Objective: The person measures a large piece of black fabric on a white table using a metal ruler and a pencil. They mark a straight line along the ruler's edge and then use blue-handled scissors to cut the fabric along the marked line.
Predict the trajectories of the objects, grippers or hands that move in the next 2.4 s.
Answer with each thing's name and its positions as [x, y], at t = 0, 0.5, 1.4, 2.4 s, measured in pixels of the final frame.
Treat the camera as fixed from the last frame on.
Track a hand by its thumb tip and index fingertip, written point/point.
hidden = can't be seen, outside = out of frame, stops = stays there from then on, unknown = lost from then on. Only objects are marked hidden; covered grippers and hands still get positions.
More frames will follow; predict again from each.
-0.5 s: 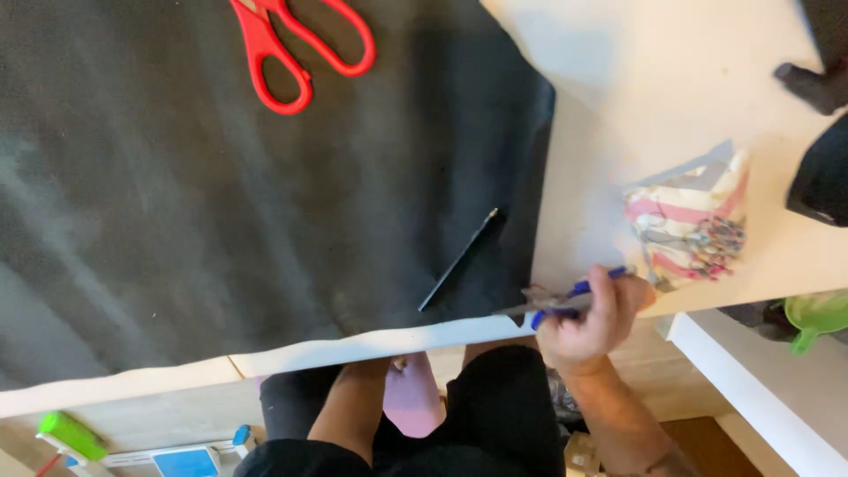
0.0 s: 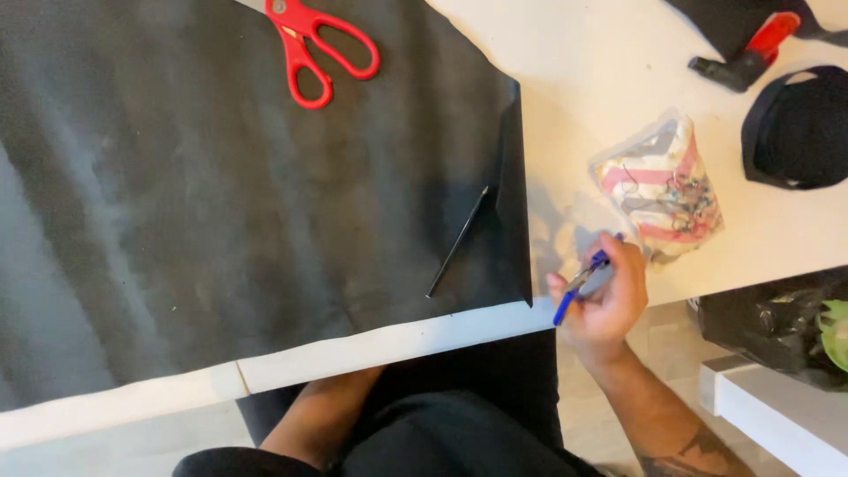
blue-handled scissors: [583, 278] [556, 397] [532, 395] [473, 364]
left hand: [436, 295]/[441, 280] [460, 369]/[454, 359] [508, 220]/[545, 210] unknown
right hand: [552, 275]/[604, 237] [536, 402]/[556, 355] [518, 406]/[507, 372] [458, 371]/[452, 361]

